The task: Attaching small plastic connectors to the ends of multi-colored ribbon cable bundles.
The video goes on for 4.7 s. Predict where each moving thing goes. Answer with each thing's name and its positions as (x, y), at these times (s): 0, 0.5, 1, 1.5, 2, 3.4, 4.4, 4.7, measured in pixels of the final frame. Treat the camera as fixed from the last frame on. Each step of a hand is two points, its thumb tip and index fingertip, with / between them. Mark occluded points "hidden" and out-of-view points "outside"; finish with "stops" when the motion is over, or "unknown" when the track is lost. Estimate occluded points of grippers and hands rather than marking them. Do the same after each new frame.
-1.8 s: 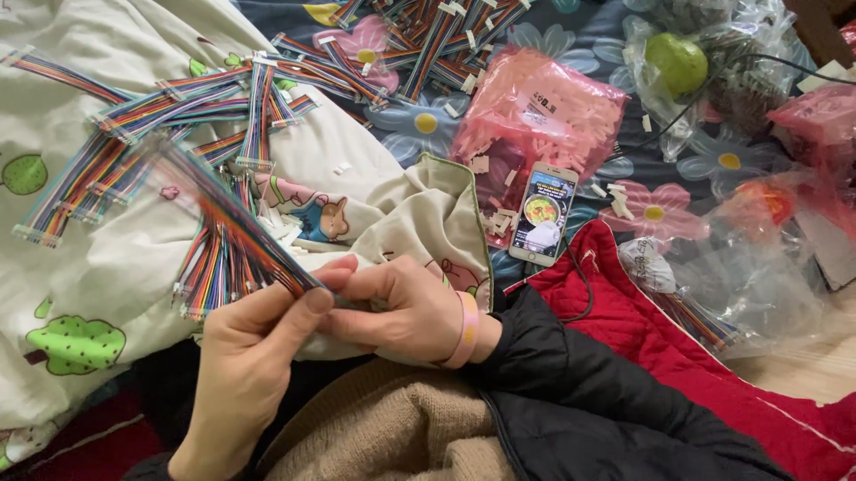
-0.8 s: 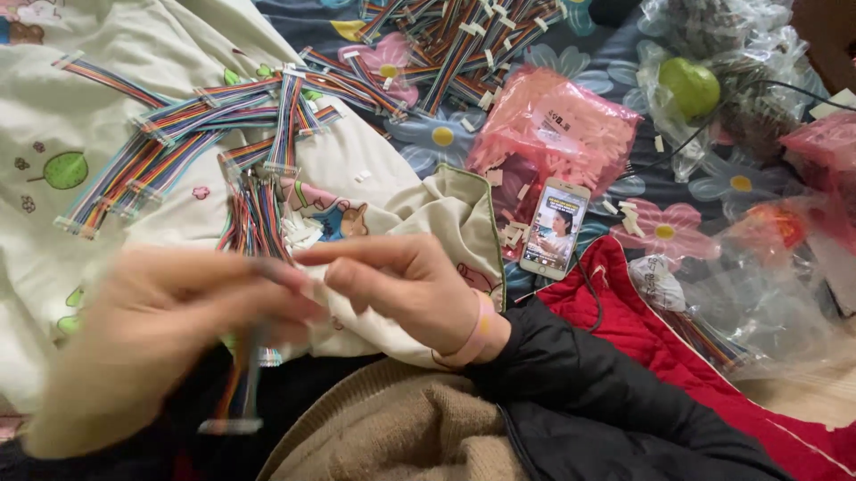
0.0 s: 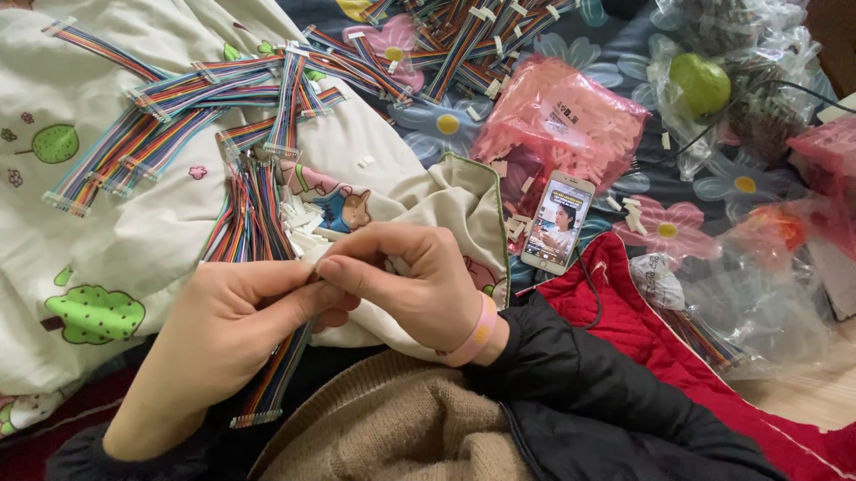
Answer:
rainbow ribbon cable: (288, 347) (287, 352) (298, 302) (282, 287) (285, 299) (271, 337) (267, 371) (261, 375)
small white plastic connector: hidden hidden hidden hidden (355, 257) (334, 308) (359, 300) (356, 300)
handful of white plastic connectors: hidden hidden hidden hidden (358, 281) (381, 293) hidden hidden
left hand: (336, 290)/(361, 298) (333, 297)/(356, 310) (347, 290)/(364, 271) (319, 278)/(331, 259) (318, 303)/(335, 299) (331, 340)/(346, 350) (339, 337)/(346, 359) (337, 337)/(345, 360)
right hand: (327, 268)/(324, 270) (327, 273)/(316, 264) (340, 255)/(326, 257) (358, 223)/(332, 222) (352, 274)/(322, 237) (343, 312)/(336, 313) (369, 305)/(354, 303) (367, 307)/(352, 305)

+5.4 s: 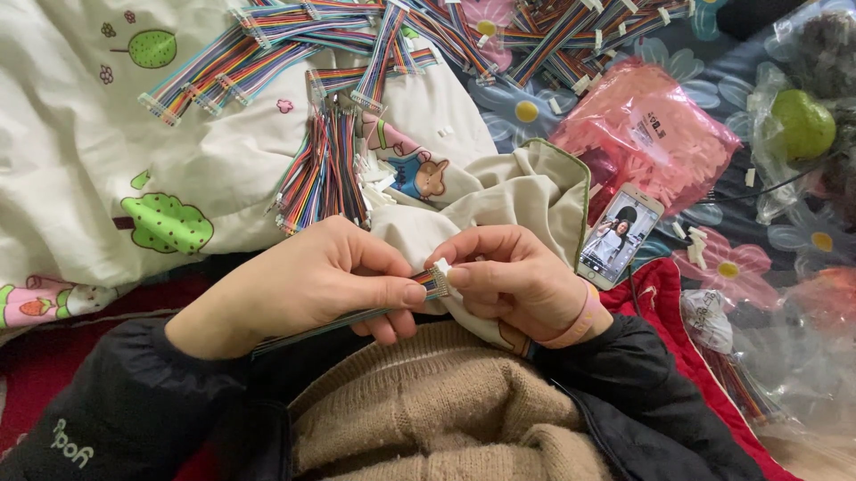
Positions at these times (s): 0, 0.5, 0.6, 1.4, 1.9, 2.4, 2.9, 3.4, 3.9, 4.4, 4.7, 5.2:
rainbow ribbon cable: (345, 319) (404, 275) (405, 274) (406, 269) (390, 275) (375, 271) (380, 264) (272, 51) (328, 44) stops
rainbow ribbon cable: hidden hidden hidden hidden hidden hidden hidden hidden (352, 232) (372, 160) (405, 207) (374, 152)
small white plastic connector: (441, 267) (435, 262) (434, 262) (429, 261) (424, 268) (426, 259) (425, 247) (323, 37) (374, 59) stops
handful of white plastic connectors: hidden hidden hidden (486, 276) (476, 283) hidden hidden hidden hidden hidden (482, 303) hidden
left hand: (425, 298)/(416, 326) (418, 291)/(417, 307) (419, 291)/(417, 309) (407, 286)/(391, 320) (408, 284)/(387, 314) (401, 284)/(369, 290) (405, 271)/(362, 280) (275, 87)/(277, 45) (363, 223)/(374, 217) (357, 211)/(359, 199) (361, 276)/(371, 275) (428, 262)/(456, 225)
right hand: (453, 277)/(435, 269) (445, 273)/(430, 263) (445, 273)/(430, 265) (428, 271)/(428, 265) (421, 277)/(425, 273) (425, 272)/(422, 262) (427, 257)/(424, 250) (473, 206)/(453, 205) (471, 208)/(455, 204) (464, 213)/(446, 215) (449, 240)/(400, 281) (419, 269)/(434, 296)

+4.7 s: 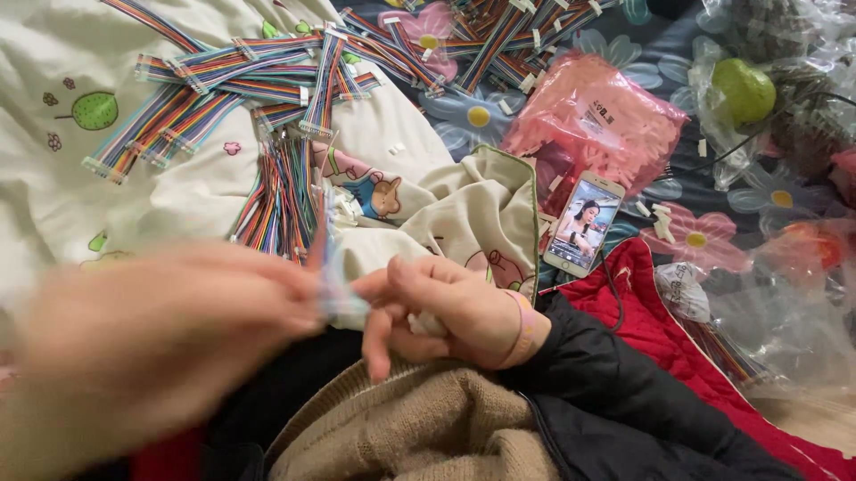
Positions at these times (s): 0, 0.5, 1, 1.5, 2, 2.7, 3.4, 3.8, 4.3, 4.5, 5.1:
rainbow ribbon cable: (325, 247) (300, 194) (265, 208) (253, 230) (318, 345) (312, 350) (348, 277) (311, 255) (329, 295) (329, 305) (300, 323)
small white plastic connector: hidden hidden hidden hidden hidden hidden hidden hidden (391, 261) (388, 266) (381, 281)
handful of white plastic connectors: (428, 323) hidden hidden hidden hidden hidden hidden (413, 265) (404, 289) (406, 288) (409, 307)
left hand: (288, 322)/(299, 319) (368, 293)/(394, 251) (303, 230)/(334, 224) (201, 168)/(238, 150) (380, 291)/(399, 298) (373, 290)/(389, 306) (370, 289)/(385, 275) (320, 276)/(336, 270) (336, 312)/(359, 312) (340, 321)/(359, 332) (350, 328)/(363, 341)
right hand: (385, 267)/(345, 314) (365, 299)/(385, 323) (367, 297)/(399, 320) (342, 344)/(328, 340) (372, 258)/(358, 259) (365, 265)/(363, 270) (369, 260)/(356, 258) (399, 248)/(372, 211) (381, 266)/(360, 234) (384, 274)/(360, 243) (381, 298)/(360, 265)

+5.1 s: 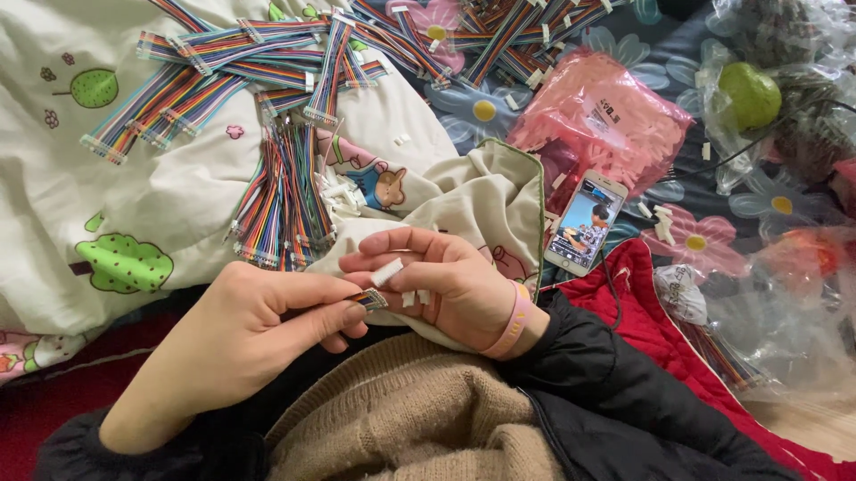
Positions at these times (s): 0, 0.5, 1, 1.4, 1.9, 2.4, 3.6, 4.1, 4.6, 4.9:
rainbow ribbon cable: (305, 310) (299, 313) (312, 319) (330, 298) (334, 300) (359, 298) (362, 290) (364, 290) (359, 283) (349, 292)
small white plastic connector: (387, 271) (384, 300) (375, 288) (367, 284) (384, 283) (396, 281) (384, 278) (386, 279) (377, 280) (374, 280)
left hand: (355, 317)/(368, 331) (355, 319)/(367, 340) (360, 329)/(364, 355) (358, 315)/(376, 320) (371, 308)/(372, 333) (369, 317)/(366, 340) (370, 310)/(363, 334) (368, 307)/(362, 330) (368, 301)/(355, 331) (353, 306)/(349, 335)
right hand: (387, 289)/(366, 255) (372, 321)/(359, 321) (386, 280)/(360, 287) (380, 286)/(365, 288) (390, 292)/(379, 292) (410, 290)/(393, 279) (394, 290)/(382, 278) (395, 292)/(382, 282) (380, 290)/(378, 283) (378, 292)/(376, 282)

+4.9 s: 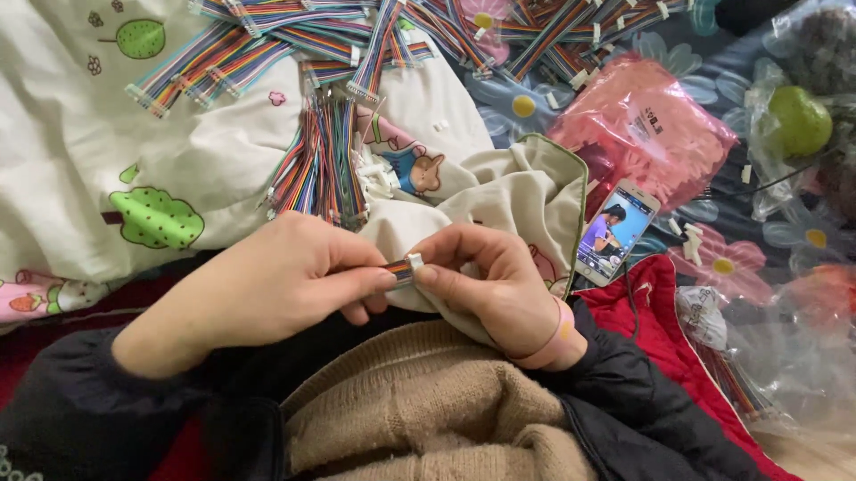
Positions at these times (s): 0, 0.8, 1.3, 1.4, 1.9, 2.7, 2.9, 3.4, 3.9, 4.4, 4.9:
rainbow ribbon cable: (388, 271) (380, 262) (372, 260) (374, 261) (362, 253) (312, 85) (280, 21) (337, 8) outside stops
rainbow ribbon cable: hidden hidden hidden hidden hidden hidden hidden (331, 234) (453, 144) (350, 170) (334, 166)
small white plastic connector: (415, 262) (418, 257) (421, 247) (419, 246) (427, 238) (344, 56) (323, 10) hidden hidden hidden hidden
left hand: (393, 285)/(385, 314) (402, 277)/(373, 297) (401, 264)/(376, 279) (401, 266)/(374, 283) (383, 264)/(360, 266) (313, 103)/(299, 89) (300, 93)/(290, 52) (296, 286)/(323, 270) (400, 299)/(434, 268) (433, 263)/(457, 226) (434, 240)/(448, 223)
right hand: (418, 274)/(415, 264) (418, 270)/(414, 263) (423, 256)/(419, 246) (421, 257)/(418, 250) (430, 251)/(424, 239) (459, 212)/(445, 202) (467, 209)/(446, 202) (455, 219)/(435, 217) (444, 249)/(422, 280) (420, 271)/(435, 295) (422, 266)/(435, 287)

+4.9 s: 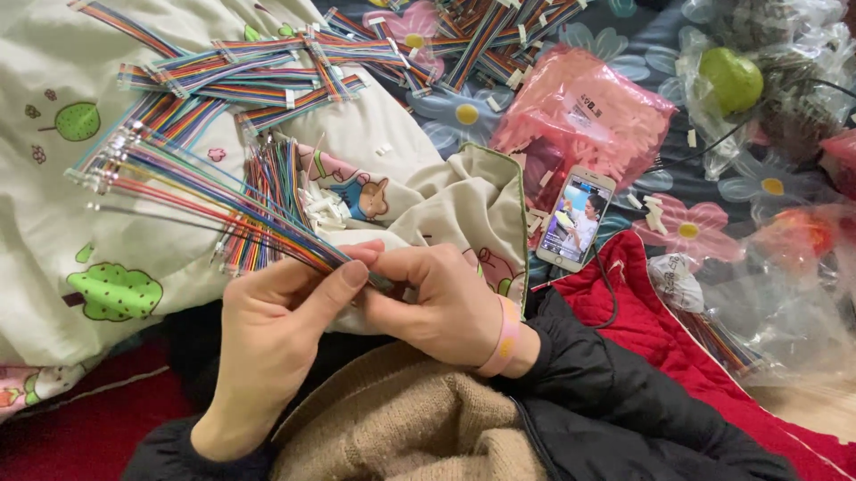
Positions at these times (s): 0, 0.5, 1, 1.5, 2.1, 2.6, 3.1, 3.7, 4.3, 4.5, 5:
rainbow ribbon cable: (247, 218) (244, 223) (240, 229) (234, 239) (304, 332) (299, 337) (298, 338) (297, 343) (293, 344) (293, 345) (286, 348)
left hand: (358, 269)/(372, 249) (339, 264)/(362, 252) (290, 247)/(321, 238) (170, 175)/(202, 160) (351, 277)/(362, 299) (350, 283)/(353, 309) (351, 286)/(340, 313) (346, 285)/(345, 313) (350, 289)/(353, 308) (352, 288)/(343, 322) (341, 288)/(354, 315)
right hand: (359, 294)/(376, 311) (352, 294)/(365, 315) (349, 301)/(378, 321) (322, 340)/(357, 352) (355, 253)/(343, 247) (352, 262)/(343, 259) (351, 265)/(342, 260) (354, 262)/(349, 260) (352, 265)/(355, 266) (349, 264)/(352, 265) (353, 261)/(348, 255)

